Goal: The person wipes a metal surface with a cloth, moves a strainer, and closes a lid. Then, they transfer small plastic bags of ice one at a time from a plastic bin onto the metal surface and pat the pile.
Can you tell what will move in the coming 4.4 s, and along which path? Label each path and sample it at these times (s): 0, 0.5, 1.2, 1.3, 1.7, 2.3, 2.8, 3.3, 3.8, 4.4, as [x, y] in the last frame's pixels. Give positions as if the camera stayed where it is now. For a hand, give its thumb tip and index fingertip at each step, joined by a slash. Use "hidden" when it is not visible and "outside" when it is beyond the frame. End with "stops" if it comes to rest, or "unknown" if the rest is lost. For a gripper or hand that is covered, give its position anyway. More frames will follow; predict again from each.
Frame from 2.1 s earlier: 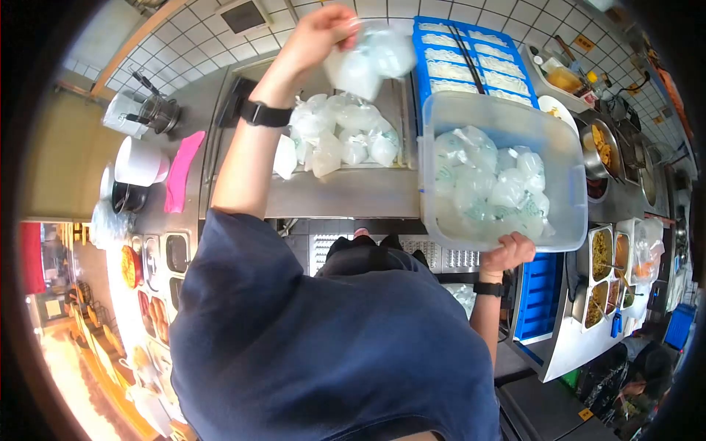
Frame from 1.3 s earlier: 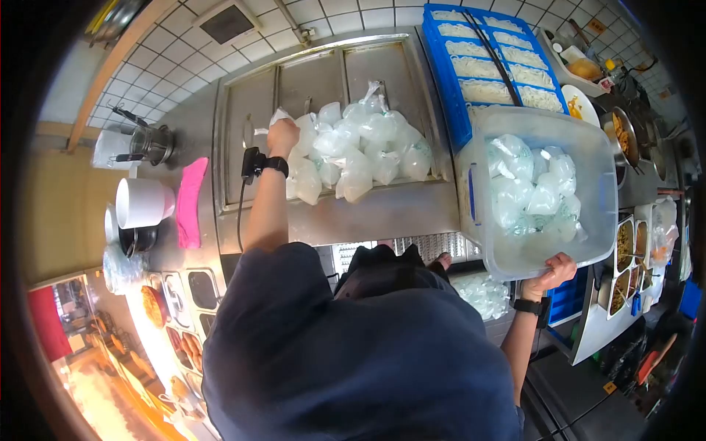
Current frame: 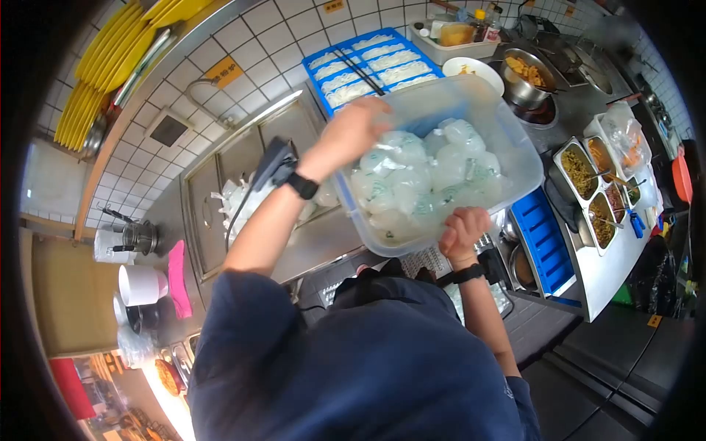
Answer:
translucent plastic bin: [439, 163] [461, 168] [461, 165] [456, 166] [423, 151] [417, 161] [416, 159] [438, 166] [456, 169] [425, 157]
bunch of small ice bags: [455, 154] [462, 156] [467, 155] [470, 153] [375, 107] [257, 142] [273, 147] [273, 147] [273, 147] hidden
bunch of small ice bags: hidden hidden hidden hidden [391, 159] [391, 159] [391, 159] [411, 165] [406, 160] [388, 114]
left hand: [384, 129]/[385, 114] [445, 153]/[446, 153] [469, 140]/[467, 138] [470, 138]/[467, 136] [367, 56]/[365, 57] [247, 124]/[249, 124] [279, 98]/[268, 89] [407, 167]/[399, 159] [392, 152]/[383, 151] [358, 90]/[362, 90]

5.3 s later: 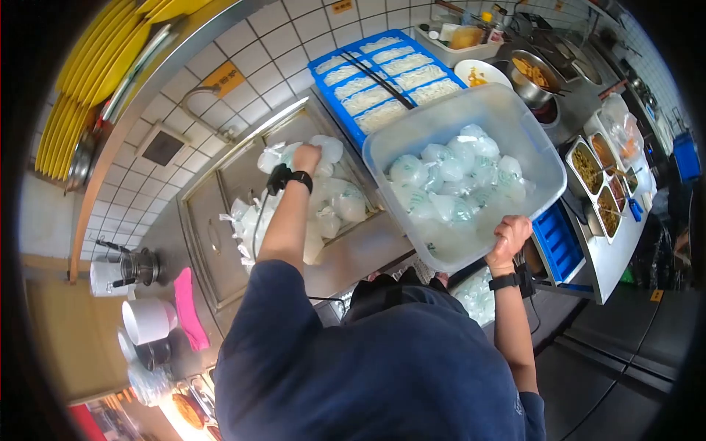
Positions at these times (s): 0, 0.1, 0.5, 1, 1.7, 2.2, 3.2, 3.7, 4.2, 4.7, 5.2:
translucent plastic bin: [463, 176] [468, 175] [480, 173] [494, 174] [506, 175] [496, 168] [461, 174] [460, 177] [480, 179] [487, 179] [479, 178]
bunch of small ice bags: hidden hidden hidden [520, 153] [505, 165] [488, 156] [253, 163] hidden hidden hidden hidden
bunch of small ice bags: hidden hidden hidden hidden hidden hidden hidden hidden hidden [467, 169] [486, 198]
left hand: [317, 148]/[314, 152] [317, 148]/[309, 147] [339, 151]/[331, 137] [354, 88]/[347, 84] [508, 154]/[505, 157] [488, 140]/[480, 138] [240, 156]/[237, 158] [298, 112]/[292, 107] [459, 220]/[462, 214] [461, 151]/[466, 150] [476, 212]/[474, 206]

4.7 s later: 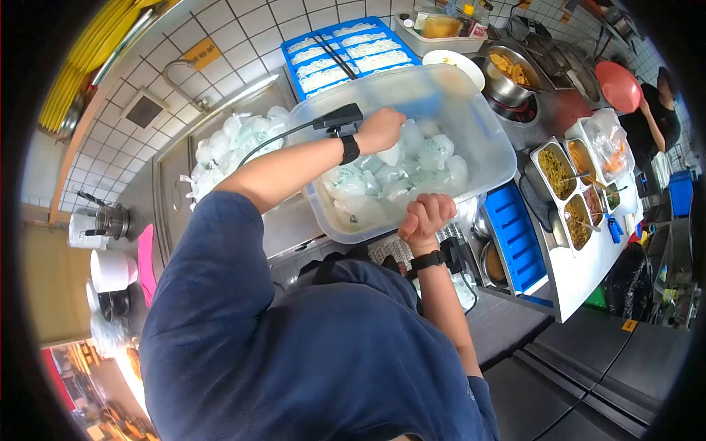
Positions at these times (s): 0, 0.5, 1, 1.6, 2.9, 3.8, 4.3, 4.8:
translucent plastic bin: [400, 151] [393, 150] [379, 148] [379, 148] [396, 145] [429, 155] [411, 146] [383, 150]
bunch of small ice bags: [397, 147] [420, 180] [367, 146] [250, 96] hidden hidden hidden hidden
bunch of small ice bags: hidden hidden hidden hidden [416, 135] [450, 159] [436, 145] [212, 115]
left hand: [392, 128]/[399, 128] [406, 194]/[406, 187] [361, 120]/[361, 124] [249, 84]/[244, 90] [324, 59]/[321, 52] [443, 148]/[449, 146] [437, 129]/[434, 127] [222, 77]/[219, 84]

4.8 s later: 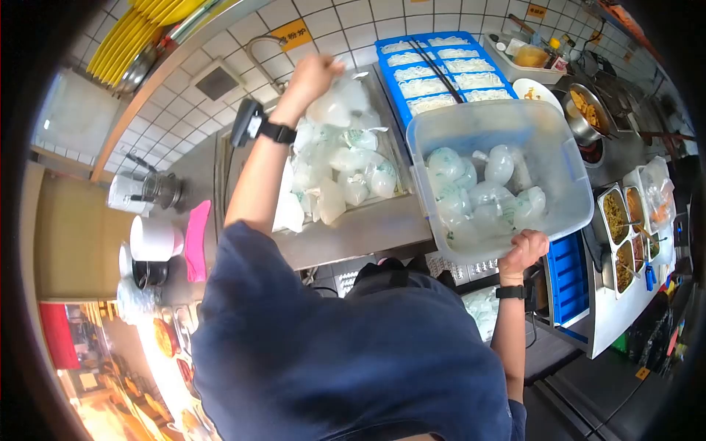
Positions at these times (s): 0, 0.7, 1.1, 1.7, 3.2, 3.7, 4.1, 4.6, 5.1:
translucent plastic bin: [499, 180] [501, 179] [519, 186] [532, 184] [493, 176] [489, 179] [492, 175] [524, 180] [531, 176]
bunch of small ice bags: [493, 185] [493, 185] [504, 185] [488, 175] [294, 86] [285, 115] hidden hidden hidden
left hand: [342, 64]/[335, 71] [479, 103]/[479, 97] [494, 207]/[500, 206] [489, 174]/[482, 169] [291, 77]/[284, 81] [298, 112]/[293, 112] [455, 98]/[455, 94] [509, 223]/[499, 216] [525, 211]/[525, 212]

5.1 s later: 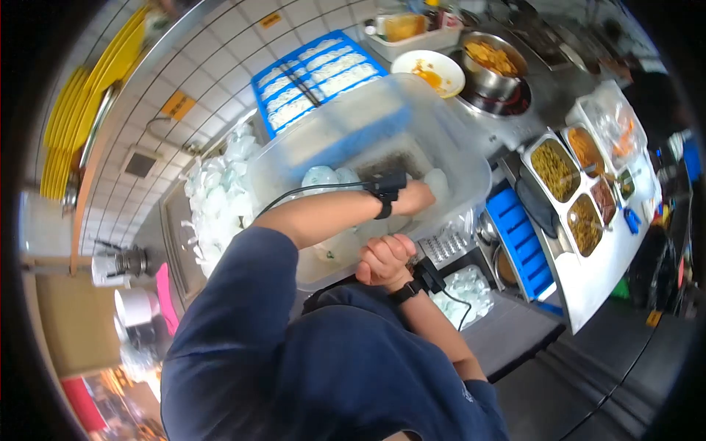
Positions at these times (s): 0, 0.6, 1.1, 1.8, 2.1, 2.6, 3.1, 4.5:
translucent plastic bin: [370, 176] [347, 183] [339, 187] [337, 185] [337, 189] [358, 192] [348, 194] [333, 189]
bunch of small ice bags: [421, 196] [265, 155] [203, 147] [220, 141] hidden hidden hidden hidden
bunch of small ice bags: hidden hidden hidden [349, 226] [349, 226] [362, 225] [352, 232] [177, 171]
left hand: [419, 202]/[421, 203] [221, 136]/[226, 130] [193, 139]/[192, 139] [214, 134]/[209, 127] [264, 154]/[277, 146] [352, 224]/[353, 219] [338, 229]/[336, 227] [158, 161]/[161, 165]

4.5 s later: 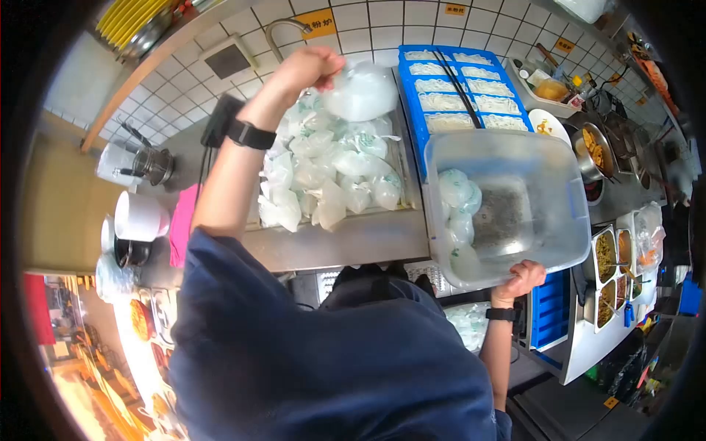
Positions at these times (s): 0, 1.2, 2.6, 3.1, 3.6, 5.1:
translucent plastic bin: [505, 207] [512, 213] [509, 210] [520, 216] [527, 219] [505, 210]
small knotted ice bag: [453, 187] [453, 187] [453, 187] [470, 203] [489, 186] [314, 153]
left hand: [343, 64]/[342, 71] [488, 174]/[497, 161] [347, 138]/[334, 135] [465, 212]/[465, 194] [486, 169]/[484, 167] [342, 186]/[328, 164]

